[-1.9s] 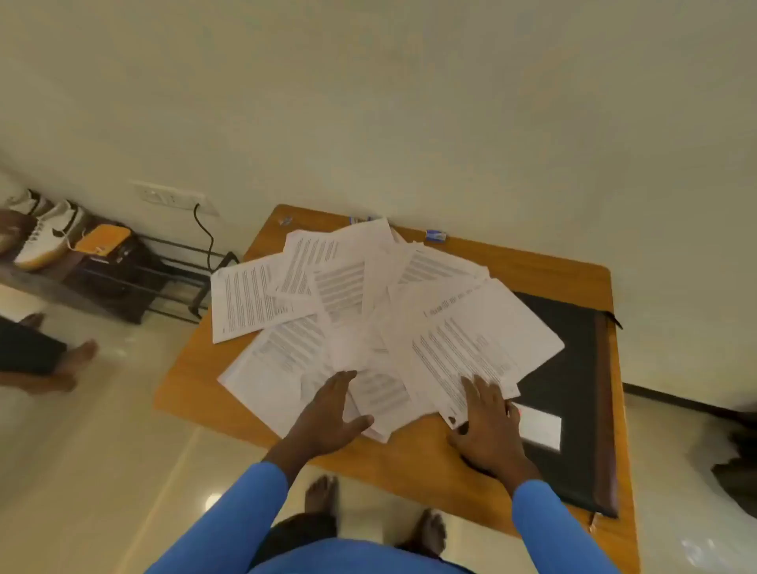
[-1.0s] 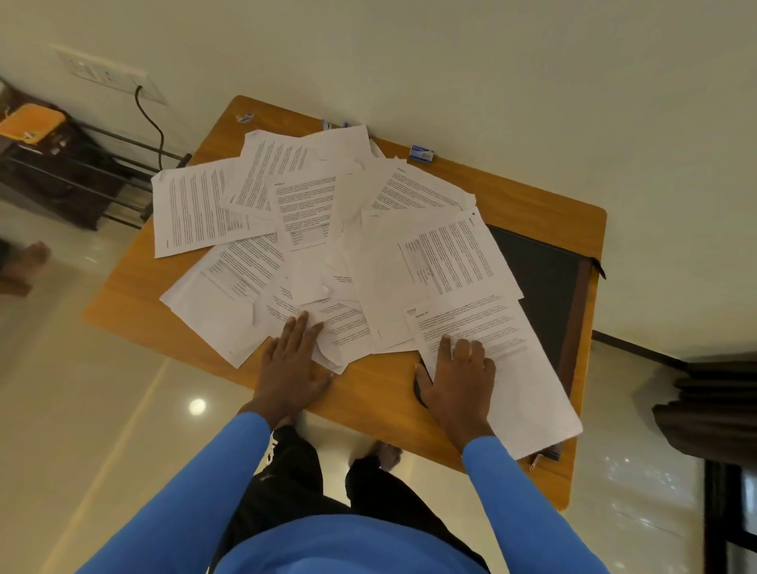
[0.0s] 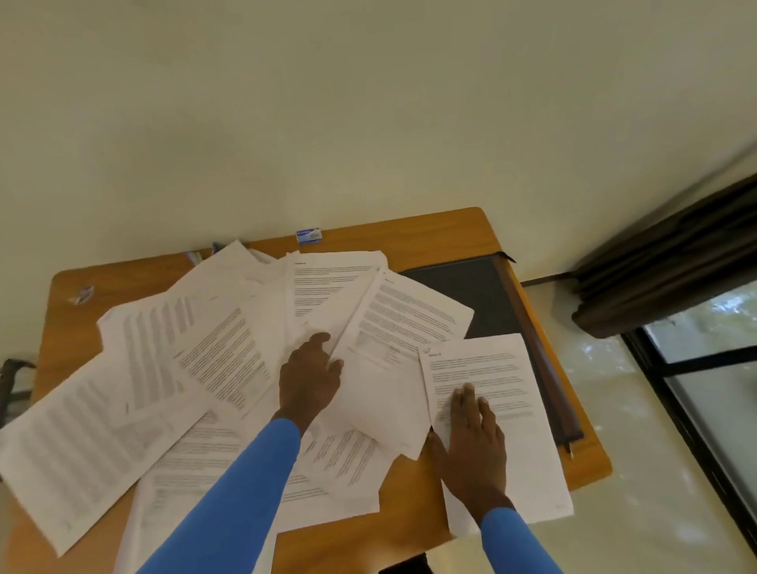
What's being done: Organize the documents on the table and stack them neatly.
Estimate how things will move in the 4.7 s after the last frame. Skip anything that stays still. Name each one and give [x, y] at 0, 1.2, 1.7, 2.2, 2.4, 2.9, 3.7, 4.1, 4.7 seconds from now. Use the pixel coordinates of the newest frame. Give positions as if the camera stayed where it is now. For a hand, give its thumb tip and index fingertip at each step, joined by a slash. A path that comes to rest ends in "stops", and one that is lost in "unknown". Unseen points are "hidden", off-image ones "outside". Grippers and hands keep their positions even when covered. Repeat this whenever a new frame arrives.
printed sheet: [494, 428] [469, 433] hidden hidden hidden hidden hidden hidden hidden
printed sheet: [388, 353] [454, 377] [507, 436] [508, 436] [509, 435] [495, 427] hidden hidden hidden
printed sheet: hidden [364, 350] [387, 353] [392, 353] [395, 370] [403, 356] [491, 438] [455, 384] [433, 454]
printed sheet: [331, 282] [331, 282] [331, 282] [331, 282] [331, 282] [331, 282] [331, 282] [331, 282] [336, 331]
left hand: [338, 360]/[328, 340] [383, 417]/[389, 393] [388, 405]/[390, 359] [436, 369]/[452, 319] [434, 350]/[433, 333] [364, 294]/[352, 291] [467, 387]/[455, 375] [422, 349]/[413, 343] [297, 343]/[284, 337]
right hand: [433, 427]/[464, 389] [445, 380]/[449, 381] [477, 399]/[485, 387] [476, 400]/[485, 386] [475, 399]/[486, 381] [458, 408]/[471, 369] [522, 416]/[557, 395] [429, 375]/[438, 335] [412, 374]/[423, 332]

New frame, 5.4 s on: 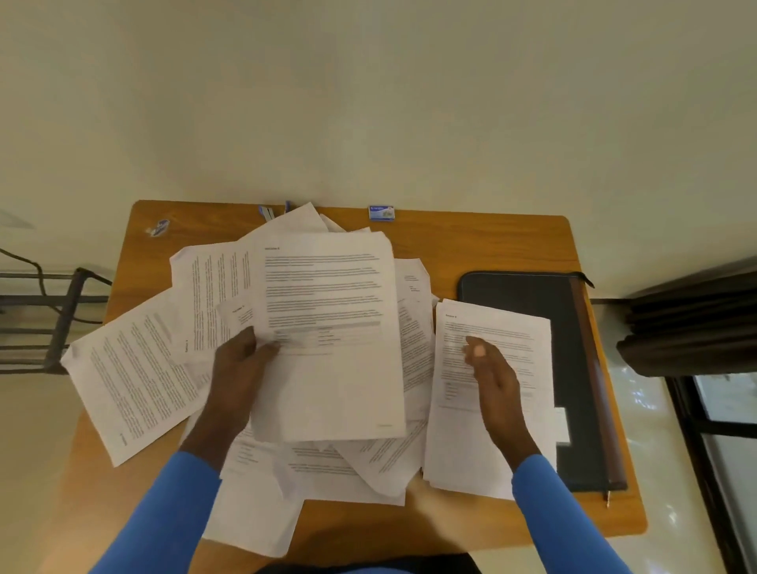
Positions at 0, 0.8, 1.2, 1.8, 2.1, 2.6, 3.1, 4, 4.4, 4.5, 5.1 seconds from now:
printed sheet: [328, 335] [482, 354] [488, 351] [486, 352] [483, 352] [485, 360] [488, 376] [541, 388] [504, 393] [498, 389] hidden
printed sheet: [282, 327] [282, 327] [291, 323] [322, 300] [313, 314] [315, 311] [335, 304] [462, 377] [460, 381] [461, 373] hidden
left hand: [284, 349]/[290, 329] [329, 344]/[305, 334] [317, 356]/[298, 350] [321, 357]/[320, 362] [356, 398]/[349, 400] [325, 306]/[300, 263] [292, 265]/[289, 261] [433, 344]/[423, 344] [457, 370]/[436, 362] [460, 367]/[441, 366] [468, 387]/[464, 364]
right hand: [469, 350]/[468, 337] [519, 394]/[521, 389] [523, 392]/[523, 388] [524, 391]/[524, 388] [524, 393]/[522, 390] [522, 393]/[521, 391] [532, 403]/[533, 402] [609, 396]/[582, 385] [574, 386]/[570, 386] [560, 382]/[563, 392] [545, 371]/[568, 367]

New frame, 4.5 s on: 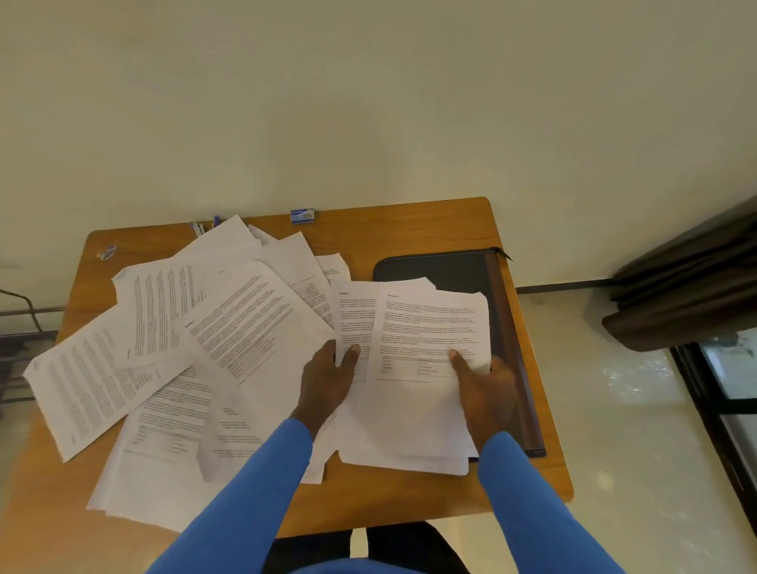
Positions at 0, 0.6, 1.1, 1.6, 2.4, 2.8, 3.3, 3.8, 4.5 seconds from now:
printed sheet: [260, 335] [260, 335] [260, 335] [123, 359] [84, 343] outside outside hidden hidden
printed sheet: [163, 302] [163, 302] [163, 302] [163, 302] [163, 302] [163, 302] [163, 302] [163, 302] [180, 294]
stack of printed sheets: hidden [407, 370] [325, 396] [118, 430] [143, 406] [141, 409] [116, 438] [166, 393] [258, 372]
left hand: [358, 343]/[351, 347] [369, 363]/[367, 342] [287, 398]/[280, 371] [76, 441]/[72, 428] [109, 409]/[105, 395] [109, 408]/[108, 396] [94, 397]/[93, 383] [137, 373]/[141, 360] [122, 349]/[118, 343]
right hand: [457, 350]/[468, 361] [444, 341]/[475, 337] [341, 348]/[340, 332] [221, 391]/[240, 346] [234, 349]/[238, 343] [147, 362]/[155, 348] [129, 387]/[144, 359] [183, 357]/[202, 332] [286, 335]/[305, 321]

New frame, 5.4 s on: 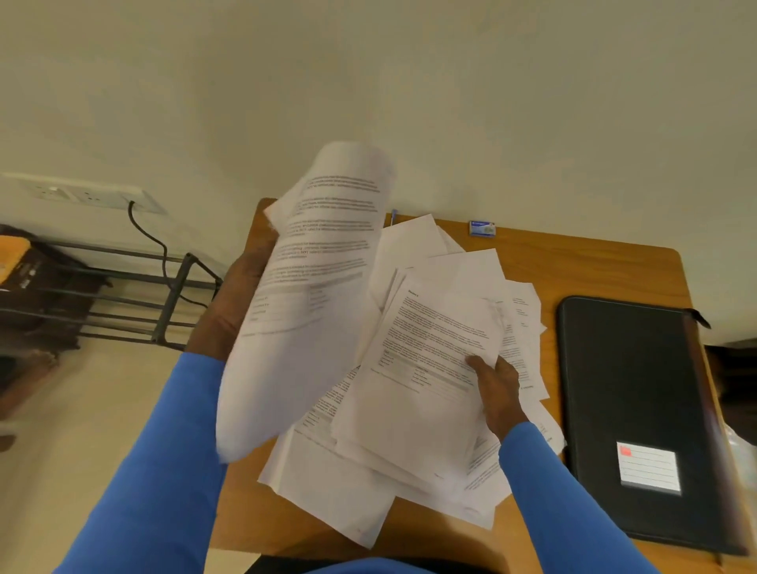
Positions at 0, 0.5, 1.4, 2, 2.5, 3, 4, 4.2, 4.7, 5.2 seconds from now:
printed sheet: [460, 336] [460, 336] [460, 336] [460, 336] [460, 336] [480, 338] [515, 352] [515, 340] [513, 334] [424, 353]
printed sheet: [307, 296] [418, 381] hidden hidden hidden hidden hidden hidden hidden hidden
printed sheet: [264, 347] [264, 347] [301, 328] [308, 326] [318, 329] stops
stack of printed sheets: [423, 379] [420, 399] [424, 381] [430, 375] [560, 378] [636, 415] [626, 434] [619, 433] [597, 424] [600, 408]
left hand: [289, 236]/[304, 246] [404, 304]/[385, 300] [342, 346]/[344, 310] [321, 378]/[305, 340] [377, 338]/[369, 325] [449, 364]/[413, 329] [435, 376]/[434, 370] [431, 374]/[426, 365] [439, 371]/[435, 363] [415, 391]/[409, 387]
right hand: [467, 357]/[470, 348] [489, 341]/[477, 344] [467, 357]/[475, 345] [465, 354]/[474, 344] [589, 378]/[596, 383] [690, 447]/[694, 453] [709, 443]/[710, 435] [698, 439]/[696, 432] [660, 424]/[659, 419] [666, 416]/[661, 412]

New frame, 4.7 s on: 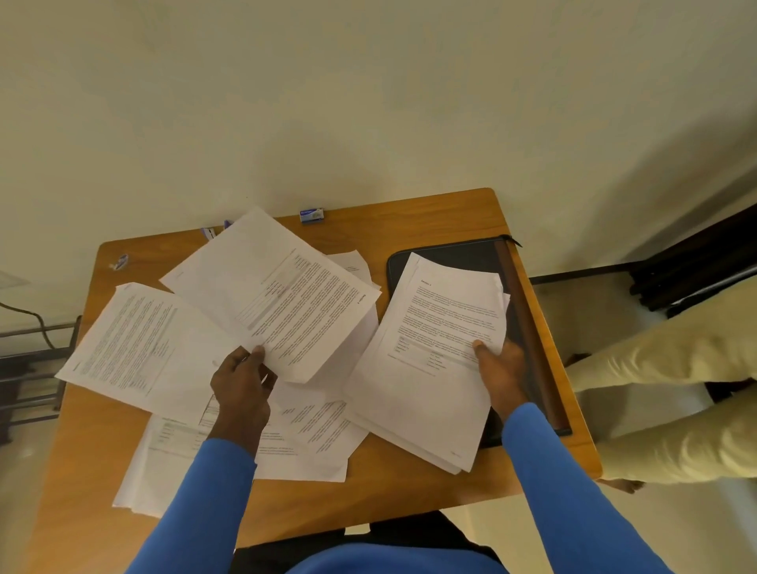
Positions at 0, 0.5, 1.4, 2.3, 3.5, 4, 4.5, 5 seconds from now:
printed sheet: [274, 296] [194, 334] [170, 332] stops
printed sheet: [355, 325] [355, 325] [331, 317] [418, 339] hidden hidden hidden hidden
printed sheet: hidden hidden hidden [290, 357] [311, 367] [310, 365] [303, 384] [303, 384]
left hand: [262, 351]/[259, 345] [252, 376]/[252, 374] [299, 366]/[289, 362] [356, 358]/[354, 353] [342, 339]/[332, 302] [327, 322]/[327, 316] [364, 323]/[359, 292] [362, 303]/[345, 280]
right hand: [478, 341]/[481, 336] [479, 332]/[482, 330] [471, 329]/[473, 332] [457, 330]/[459, 320] [478, 310]/[477, 308] [479, 307]/[479, 306] [471, 309]/[476, 310] [469, 311]/[473, 315]

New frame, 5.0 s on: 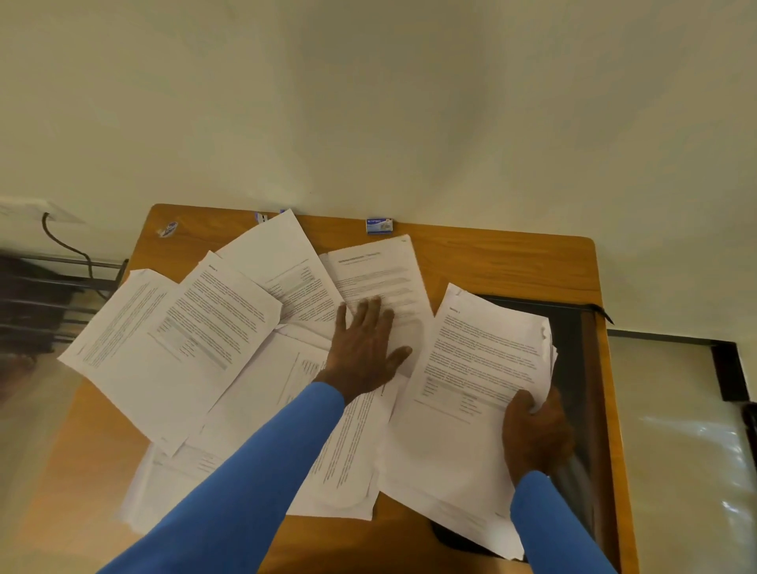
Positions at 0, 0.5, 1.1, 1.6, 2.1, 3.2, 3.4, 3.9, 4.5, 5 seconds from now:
stack of printed sheets: [467, 412] [464, 415] [462, 413] [498, 412] [513, 415] stops
printed sheet with title heading: [378, 302] [382, 307] [387, 291] [443, 234] [343, 373] [308, 420] [311, 428] [320, 453] [333, 434] [310, 403]
printed sheet: [284, 266] [284, 266] [284, 266] [284, 266] [284, 266] [243, 253] [229, 266] [245, 392] [234, 352] [243, 353]
left hand: [408, 347]/[394, 312] [374, 315]/[364, 287] [348, 236]/[349, 235] [393, 177]/[403, 173] [305, 292]/[314, 299] [232, 201]/[237, 201] [198, 200]/[198, 200] [250, 325]/[246, 324] [181, 310]/[185, 303] [230, 327]/[239, 322]
right hand: [530, 391]/[533, 397] [527, 390]/[532, 399] [527, 390]/[534, 392] [559, 366]/[583, 348] [393, 361]/[405, 331] [356, 398]/[369, 378] [355, 399]/[368, 380] [362, 403]/[375, 384] [396, 421]/[392, 416] [366, 402]/[378, 387]

